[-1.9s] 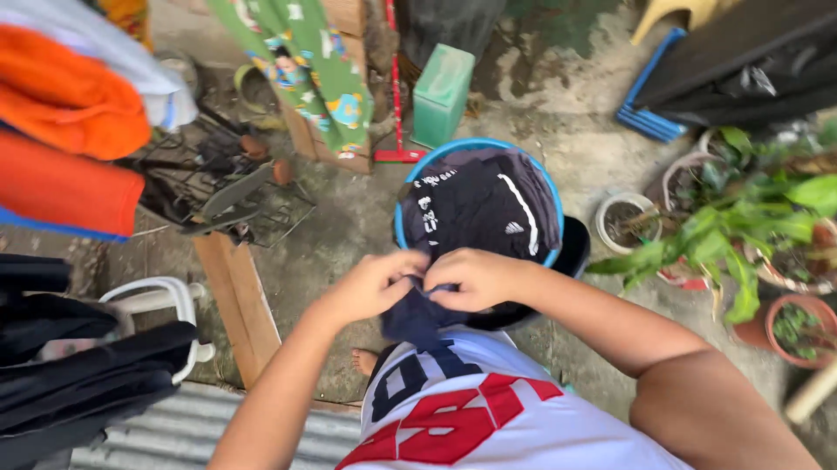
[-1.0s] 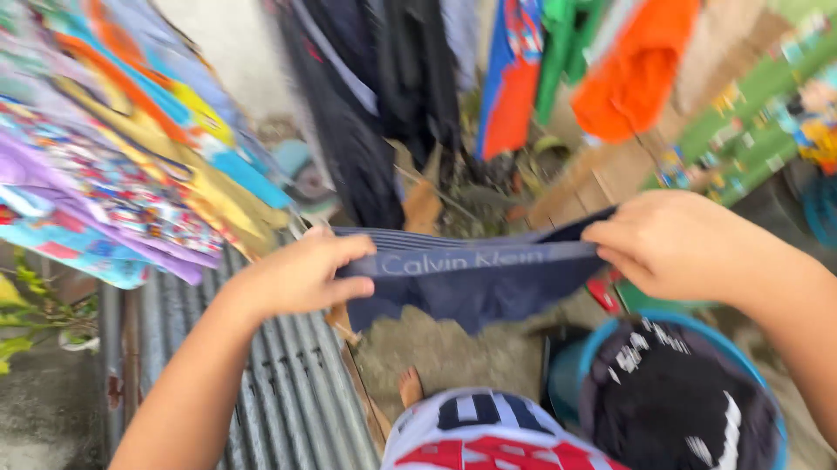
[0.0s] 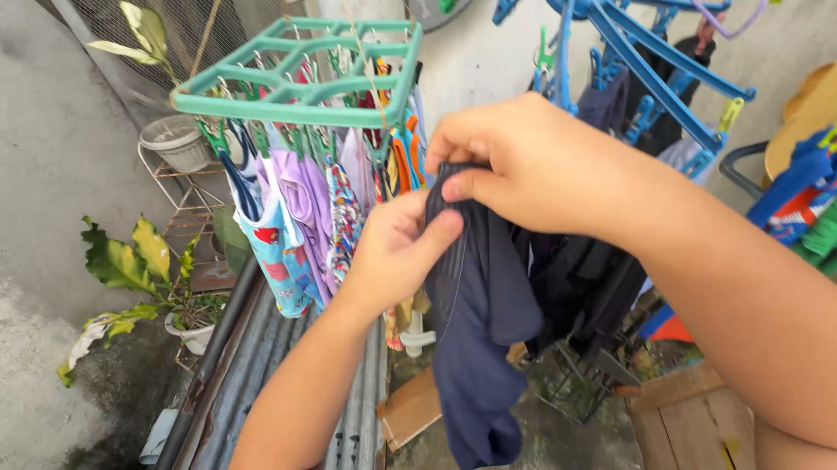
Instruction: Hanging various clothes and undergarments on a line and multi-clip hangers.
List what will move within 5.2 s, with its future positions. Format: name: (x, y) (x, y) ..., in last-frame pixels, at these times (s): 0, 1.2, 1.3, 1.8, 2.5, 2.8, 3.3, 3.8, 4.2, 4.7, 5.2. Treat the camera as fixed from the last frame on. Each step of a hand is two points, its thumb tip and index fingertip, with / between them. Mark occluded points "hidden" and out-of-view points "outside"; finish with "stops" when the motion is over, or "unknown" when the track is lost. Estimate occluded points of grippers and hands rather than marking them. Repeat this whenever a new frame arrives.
navy Calvin Klein boxer briefs: (477, 320) (425, 203) (426, 205) (435, 206) (381, 190) stops
black boxer briefs with white stripes: outside outside outside outside outside outside outside outside outside outside (644, 462)
left hand: (454, 226)/(465, 197) (433, 54)/(430, 44) (432, 56)/(427, 45) (453, 73)/(426, 73) (549, 310)/(531, 281) outside outside outside outside outside (427, 431)/(426, 421)
right hand: (458, 190)/(445, 159) outside outside (461, 34)/outside (654, 367)/(647, 331) outside outside outside outside outside outside

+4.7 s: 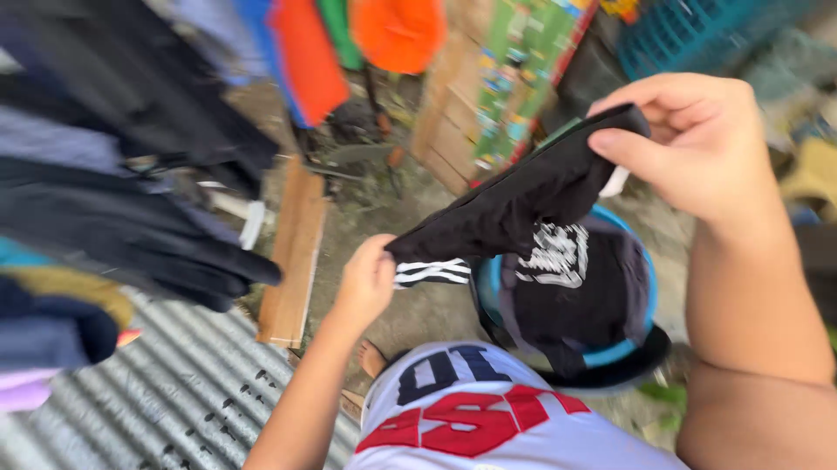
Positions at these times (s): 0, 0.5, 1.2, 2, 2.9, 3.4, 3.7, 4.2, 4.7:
black boxer briefs with white stripes: (517, 202) (140, 322) outside outside outside outside outside hidden hidden
left hand: (388, 258)/(394, 242) (82, 414)/(87, 401) outside outside outside outside (174, 269)/(9, 249) (508, 323)/(482, 262) (567, 357)/(581, 324)
right hand: (603, 145)/(605, 123) (249, 60)/(220, 33) outside outside unknown

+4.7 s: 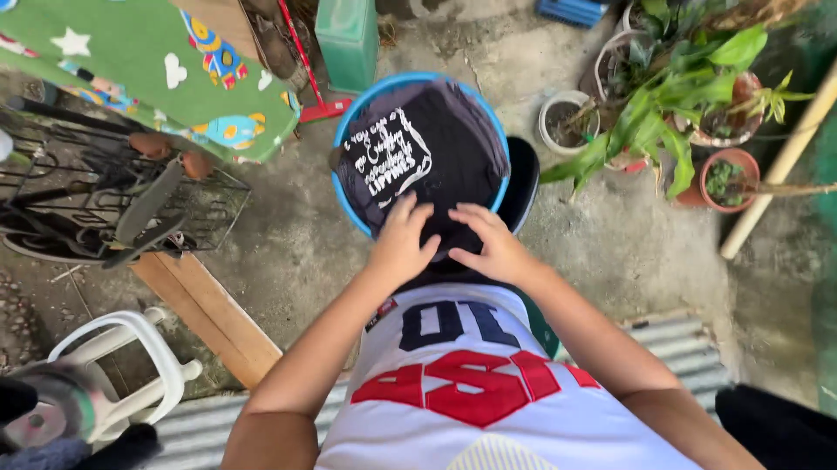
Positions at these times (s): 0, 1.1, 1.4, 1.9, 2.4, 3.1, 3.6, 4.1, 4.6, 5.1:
black tank top with white print: (418, 163) (426, 166) (459, 208) (506, 230) (753, 291) (725, 189) (663, 162) (687, 179) (759, 133) (701, 136)
left hand: (438, 238)/(427, 202) (429, 197)/(424, 195) (497, 229)/(477, 227) (597, 327)/(602, 336) outside outside (804, 183)/(763, 193) (805, 154)/(767, 172) outside (786, 119)/(784, 126)
right hand: (454, 259)/(453, 214) (467, 186)/(442, 159) (469, 170)/(453, 179) (406, 145)/(404, 165) (509, 228)/(510, 251) (601, 241)/(603, 256) (634, 237)/(649, 234) (694, 145)/(679, 195) (731, 166)/(721, 167) (722, 167)/(731, 169)

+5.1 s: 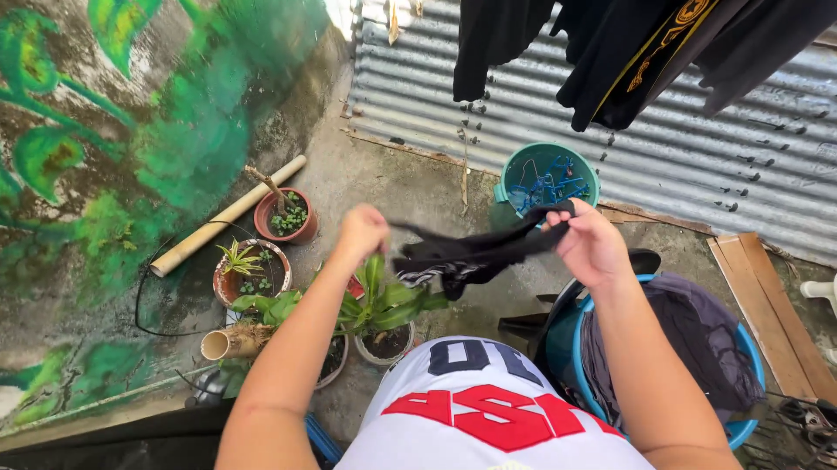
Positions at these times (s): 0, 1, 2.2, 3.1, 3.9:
black tank top with white print: (464, 255) (514, 268) (521, 289) (255, 362) outside
left hand: (386, 234)/(384, 230) (432, 217)/(444, 223) (483, 286)/(476, 254) outside unknown
right hand: (571, 220)/(569, 215) (621, 229)/(615, 237) (549, 253)/(550, 227) unknown

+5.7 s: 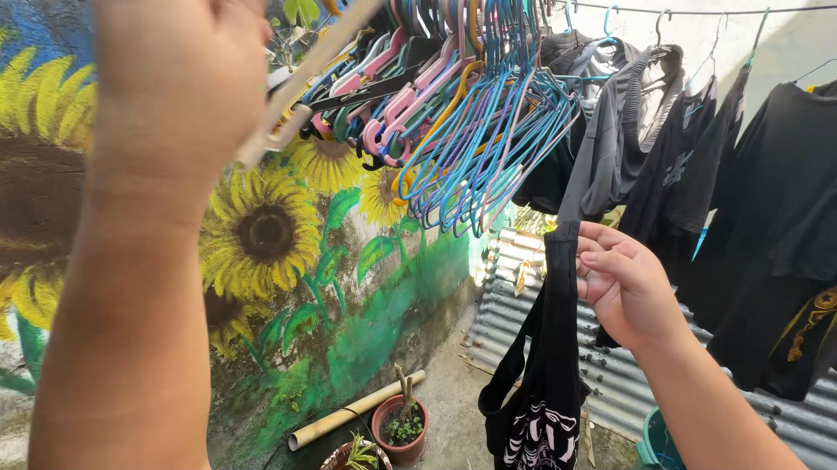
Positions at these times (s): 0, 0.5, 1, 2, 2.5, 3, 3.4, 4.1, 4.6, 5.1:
black tank top with white print: (543, 379) (573, 390) (571, 459) (483, 462) (481, 466) (476, 466) (463, 415) (450, 380) (470, 380) (467, 403)
white plastic hanger: (307, 78) (573, 91) (477, 375) outside outside outside hidden hidden hidden outside
left hand: outside/(261, 9) (530, 124)/(530, 104) (423, 423)/(423, 402) outside outside outside/(356, 466) (403, 342)/(380, 301) (366, 45)/(355, 36) (308, 38)/(294, 38) (245, 408)/(250, 390)
right hand: (591, 253)/(565, 224) (630, 278)/(601, 245) (608, 366)/(577, 347) (525, 393)/(511, 387) (518, 396)/(505, 391) (506, 397)/(490, 384) (486, 325)/(465, 303) (483, 317)/(464, 293) (494, 322)/(478, 299) (496, 307)/(486, 281)

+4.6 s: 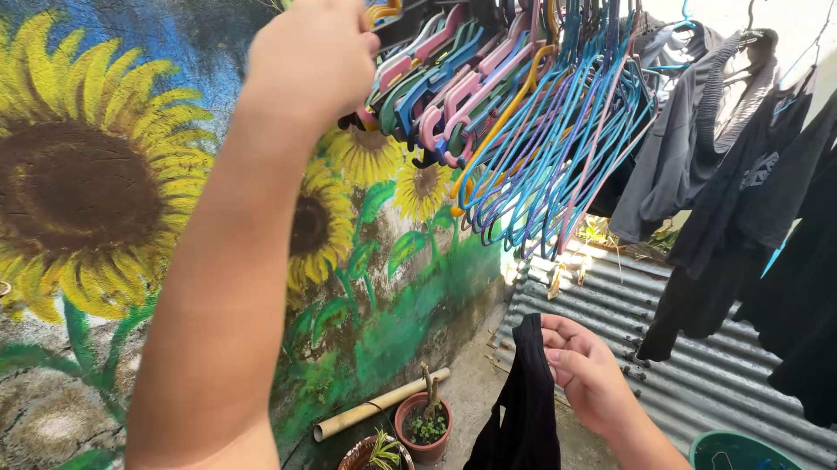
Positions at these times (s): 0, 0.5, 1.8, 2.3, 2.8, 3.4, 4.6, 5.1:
black tank top with white print: (521, 411) (517, 438) outside outside outside outside outside outside
black plastic hanger: hidden (290, 303) (655, 381) (796, 368) outside outside outside outside
left hand: (374, 41)/(357, 41) (286, 415)/(290, 396) (538, 384)/(544, 367) outside/(675, 462) (789, 392)/(788, 390) outside outside outside
right hand: (551, 352)/(531, 322) (554, 336)/(542, 305) (728, 432)/(720, 395) outside outside outside outside outside

